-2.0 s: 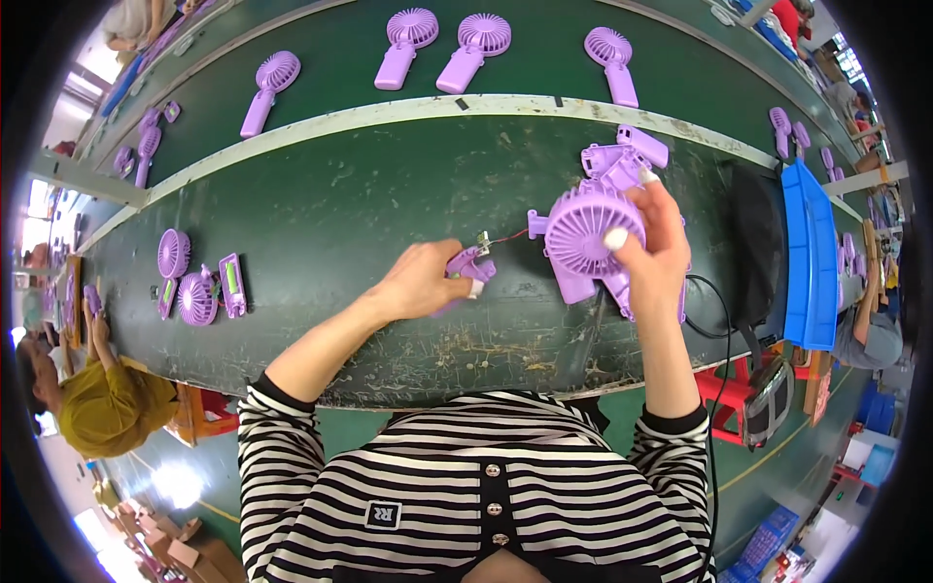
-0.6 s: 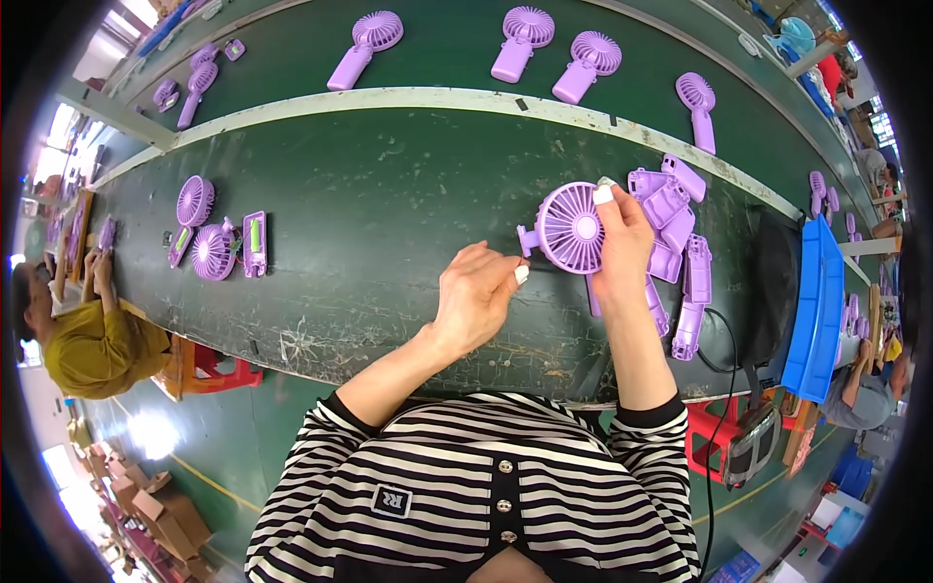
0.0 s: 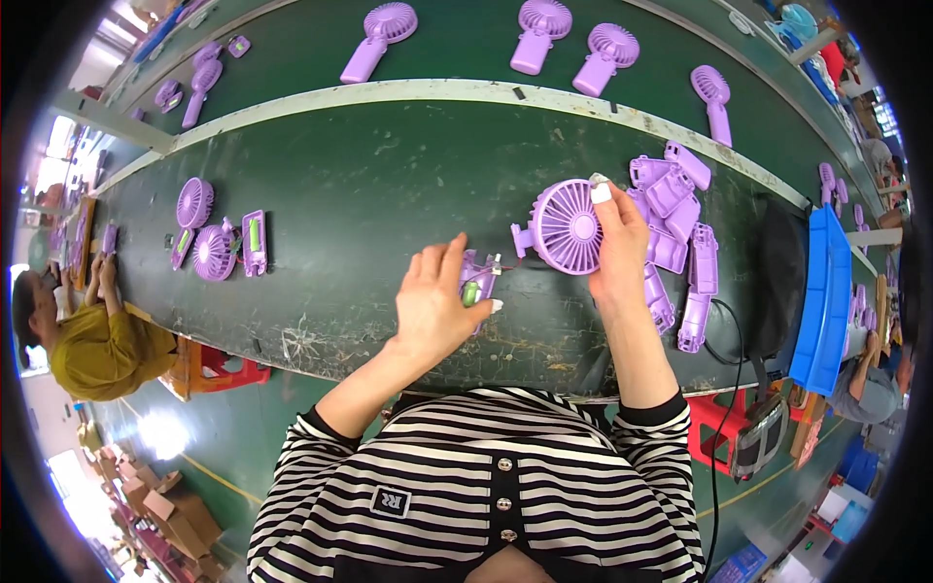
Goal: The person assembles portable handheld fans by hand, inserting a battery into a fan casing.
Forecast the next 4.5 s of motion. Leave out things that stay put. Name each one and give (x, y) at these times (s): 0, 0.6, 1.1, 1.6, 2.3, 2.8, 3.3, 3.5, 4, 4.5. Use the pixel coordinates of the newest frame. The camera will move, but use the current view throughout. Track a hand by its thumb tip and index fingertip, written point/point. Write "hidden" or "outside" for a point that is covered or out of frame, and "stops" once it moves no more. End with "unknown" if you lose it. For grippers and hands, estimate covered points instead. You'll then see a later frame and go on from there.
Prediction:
purple round fan head: (571, 227) (573, 277) (550, 265) (549, 260) (535, 246) (541, 253) (539, 250) (540, 250) (535, 246) (529, 233)
purple handle casing with green battery: (475, 289) (482, 316) (497, 335) (503, 330) (488, 336) (492, 343) (489, 341) (491, 342) (492, 339) (499, 329)
left hand: (482, 300)/(461, 235) (472, 276)/(508, 275) (520, 329)/(529, 302) (529, 310)/(528, 309) (504, 282)/(518, 295) (520, 298)/(528, 310) (519, 304)/(526, 309) (522, 305)/(527, 311) (516, 299)/(524, 301) (503, 274)/(524, 281)
right hand: (597, 189)/(594, 181) (603, 232)/(591, 207) (554, 229)/(551, 203) (545, 225)/(539, 201) (523, 306)/(533, 286) (526, 308)/(525, 289) (528, 300)/(527, 285) (529, 296)/(526, 279) (522, 311)/(523, 297) (529, 314)/(530, 301)

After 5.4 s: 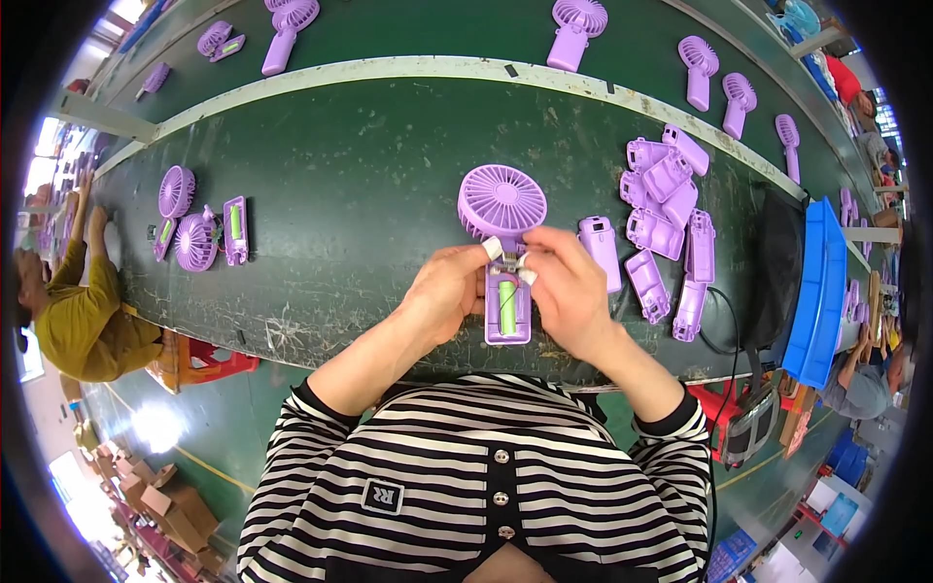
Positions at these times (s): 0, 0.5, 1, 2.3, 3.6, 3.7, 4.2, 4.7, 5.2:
purple round fan head: (501, 203) (500, 202) (501, 202) (500, 224) (483, 203) (482, 203) (506, 214) (489, 210) (494, 214)
purple handle casing with green battery: (507, 305) (495, 301) (491, 301) (501, 323) (500, 294) (500, 293) (507, 308) (503, 304) (510, 308)
left hand: (491, 242)/(509, 253) (476, 237)/(508, 242) (476, 231)/(503, 242) (501, 287)/(509, 287) (495, 268)/(503, 249) (496, 269)/(503, 250) (508, 283)/(517, 266) (500, 266)/(508, 269) (506, 271)/(514, 271)
right hand: (534, 274)/(533, 261) (533, 256)/(528, 248) (524, 262)/(520, 251) (522, 301)/(519, 291) (507, 294)/(531, 253) (506, 290)/(530, 252) (514, 289)/(513, 256) (593, 283)/(618, 252) (590, 289)/(611, 256)

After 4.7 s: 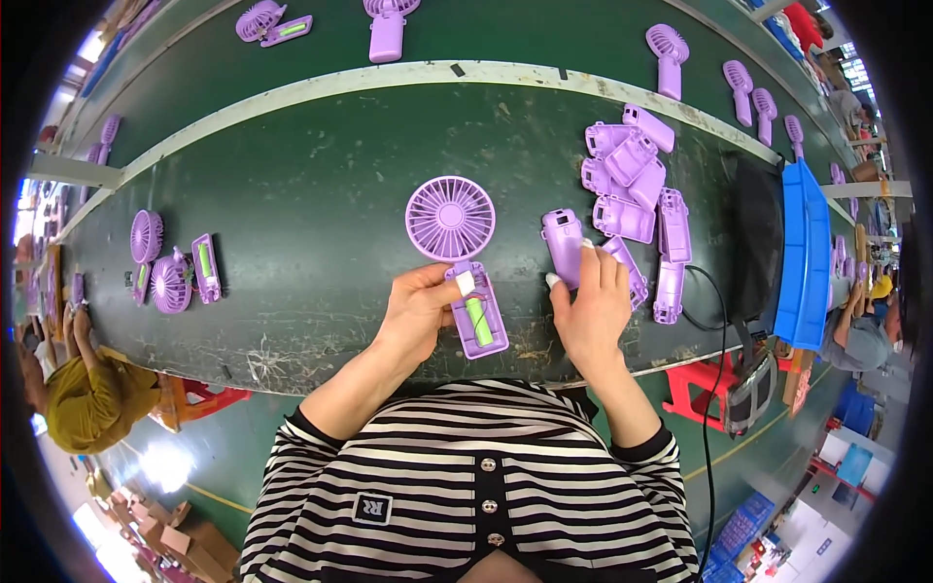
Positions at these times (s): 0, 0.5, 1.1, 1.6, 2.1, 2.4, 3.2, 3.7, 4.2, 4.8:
purple round fan head: (450, 219) (447, 225) (437, 227) (432, 228) (436, 227) (438, 224) (443, 218) (446, 222) (428, 193) (300, 1)
purple handle casing with green battery: (475, 312) (479, 315) (476, 316) (472, 315) (472, 314) (474, 313) (484, 314) (488, 315) (475, 295) (281, 53)
purple handle cover: (566, 246) (558, 254) (516, 310) (474, 310) (472, 310) (475, 310) (481, 312) (485, 312) (473, 293) (281, 54)
left hand: (467, 275)/(476, 275) (474, 278)/(483, 276) (476, 273)/(487, 274) (451, 249)/(486, 266) (455, 249)/(486, 266) (480, 261)/(491, 270) (475, 274)/(488, 266) (486, 294)/(496, 266) (471, 273)/(478, 245) (346, 18)/outside
right hand: (566, 279)/(587, 245) (564, 284)/(581, 249) (529, 338)/(549, 290) (497, 334)/(505, 291) (492, 336)/(503, 295) (490, 335)/(502, 292) (483, 318)/(485, 309) (485, 323)/(484, 298) (466, 302)/(460, 285) (506, 265)/(510, 248)

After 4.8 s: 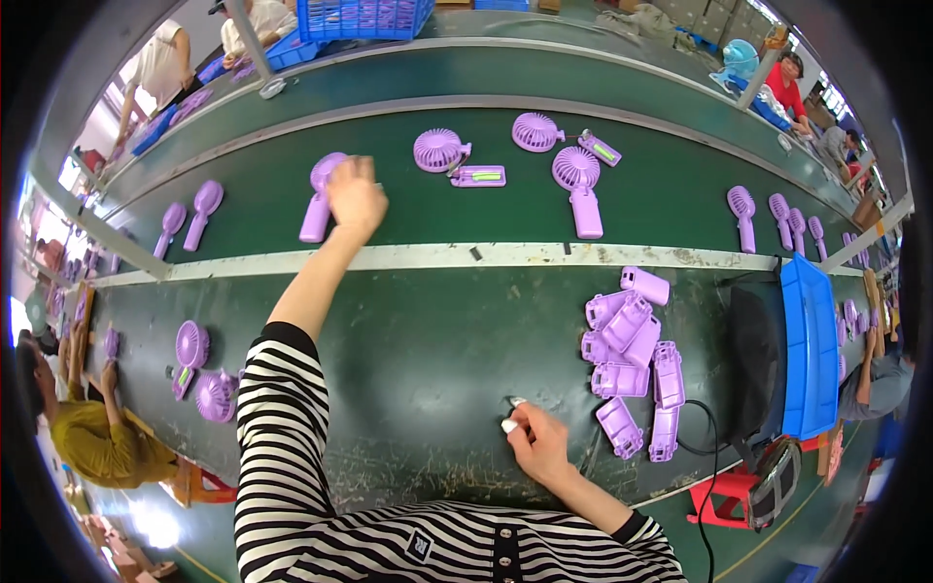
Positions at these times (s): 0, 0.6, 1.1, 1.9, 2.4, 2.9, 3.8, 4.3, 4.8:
purple round fan head: (329, 173) (377, 203) stops
purple handle casing with green battery: (315, 220) (349, 238) stops
purple handle cover: (315, 220) (349, 238) stops
purple round fan head: (439, 150) (462, 159) (503, 317) (519, 347) (511, 379) (507, 386) (474, 376) (488, 387) (492, 393)
purple handle casing with green battery: (478, 176) (503, 186) (449, 433) (475, 453) (468, 455) (473, 454) (471, 457) (478, 465) (494, 474)
left hand: (370, 185)/(367, 163) (500, 204)/(508, 186) (406, 419)/(440, 407) (491, 450)/(487, 431) (479, 424)/(487, 436) (483, 458)/(488, 428) (476, 419)/(484, 422) (472, 421)/(491, 427) (481, 428)/(496, 433)
right hand: (511, 426)/(514, 411) (510, 422)/(513, 407) (559, 399)/(582, 372) (545, 350)/(529, 330) (551, 386)/(533, 372) (527, 417)/(532, 371) (517, 455)/(519, 436) (510, 460)/(511, 458) (510, 461)/(510, 455)

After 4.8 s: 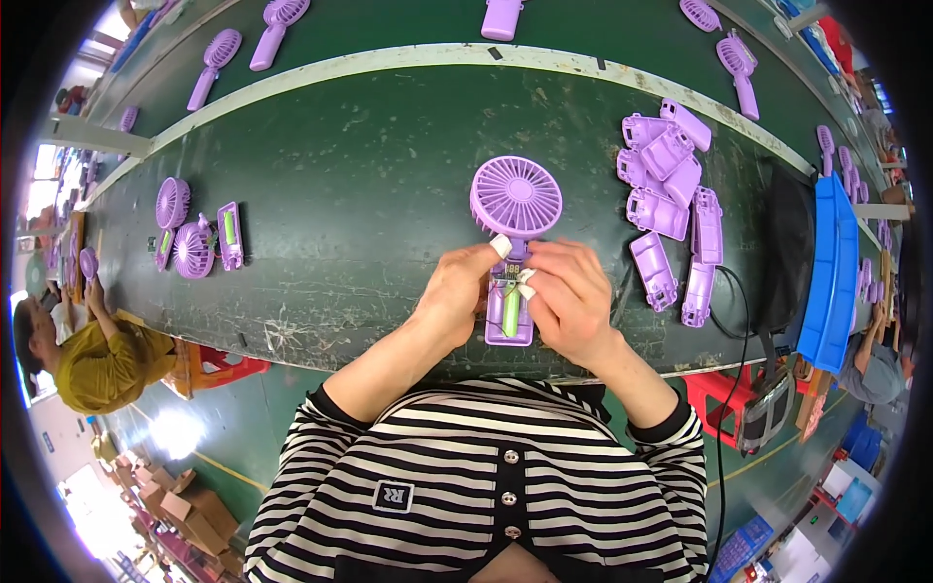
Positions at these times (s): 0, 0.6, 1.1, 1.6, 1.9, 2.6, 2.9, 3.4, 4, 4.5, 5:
purple round fan head: (516, 198) (519, 199) (516, 201) (512, 200) (514, 201) (519, 208) (519, 202) (516, 209) (461, 170) (448, 174) (432, 174)
purple handle casing with green battery: (510, 306) (513, 306) (516, 306) (513, 306) (513, 305) (520, 308) (519, 305) (516, 310) (500, 227) (487, 222) (490, 255)
left hand: (499, 243)/(515, 255) (500, 233)/(515, 249) (501, 235)/(517, 253) (499, 240)/(518, 251) (513, 265)/(521, 264) (520, 265)/(527, 270) (518, 264)/(523, 264) (513, 258)/(518, 265) (487, 225)/(490, 217) (472, 221)/(485, 211) (465, 228)/(472, 213)
right hand: (532, 287)/(534, 278) (548, 268)/(547, 258) (546, 266)/(545, 257) (547, 278)/(534, 262) (541, 288)/(530, 269) (540, 282)/(537, 274) (540, 279)/(535, 271) (539, 283)/(535, 274) (498, 295)/(505, 266) (488, 263)/(498, 249) (505, 250)/(512, 226)

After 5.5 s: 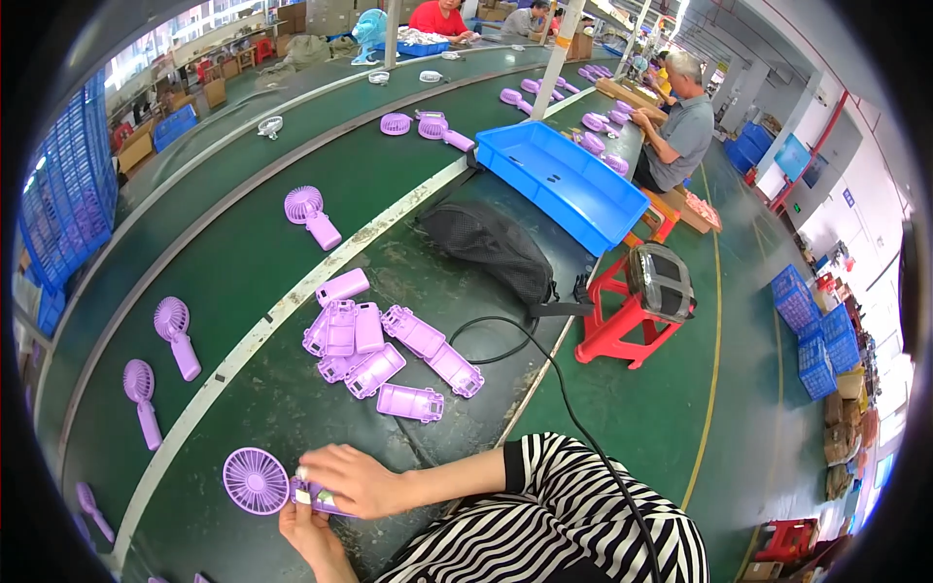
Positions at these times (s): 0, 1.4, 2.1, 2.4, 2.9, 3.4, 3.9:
purple round fan head: (255, 481) (289, 475) (286, 476) (289, 476) (296, 473) stops
purple handle casing with green battery: (321, 497) (356, 510) (353, 508) (355, 508) (360, 515) stops
purple handle cover: (340, 328) (340, 328) (330, 380) (354, 461) (349, 462) (349, 462) (359, 466)
left hand: (302, 493)/(297, 481) (326, 495)/(333, 488) (321, 496)/(328, 489) (326, 496)/(333, 488) (333, 502)/(336, 491) (344, 501)/(348, 494) (334, 496)/(343, 491)
right hand: (331, 499)/(307, 472) (358, 392)/(345, 369) (347, 380)/(323, 355) (376, 458)/(350, 443) (379, 503)/(346, 502) (397, 501)/(364, 502) (387, 473)/(369, 445)

